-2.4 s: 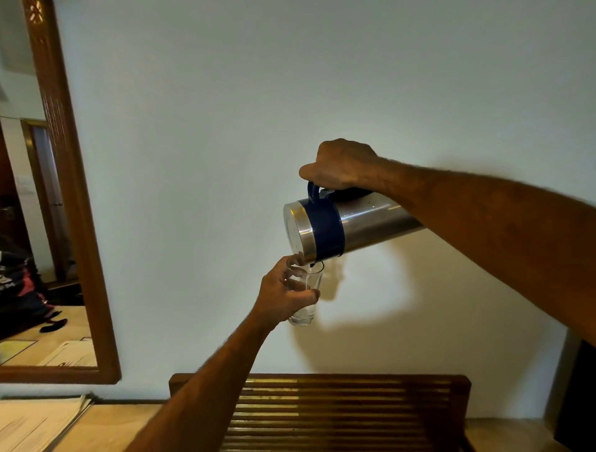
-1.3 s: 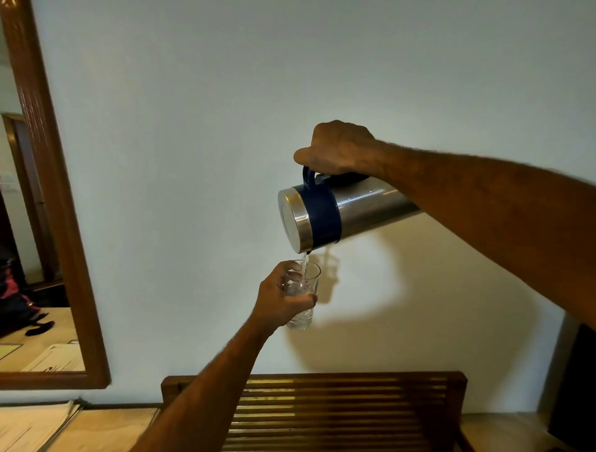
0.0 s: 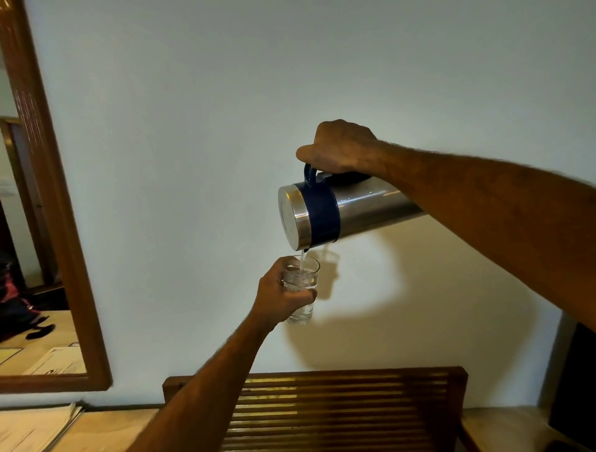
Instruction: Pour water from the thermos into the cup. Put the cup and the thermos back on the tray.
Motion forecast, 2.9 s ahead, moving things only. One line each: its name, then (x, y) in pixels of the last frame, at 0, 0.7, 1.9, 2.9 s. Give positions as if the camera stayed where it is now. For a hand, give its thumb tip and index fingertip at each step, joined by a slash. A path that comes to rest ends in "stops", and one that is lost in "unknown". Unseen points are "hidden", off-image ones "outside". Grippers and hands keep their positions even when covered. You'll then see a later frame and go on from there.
clear drinking glass: (301, 290) (293, 288) outside outside
steel thermos with blue handle: (353, 208) (357, 267) outside outside
left hand: (314, 296)/(301, 268) (305, 295)/(294, 265) outside outside
right hand: (306, 155)/(323, 162) (367, 206)/(376, 216) outside outside

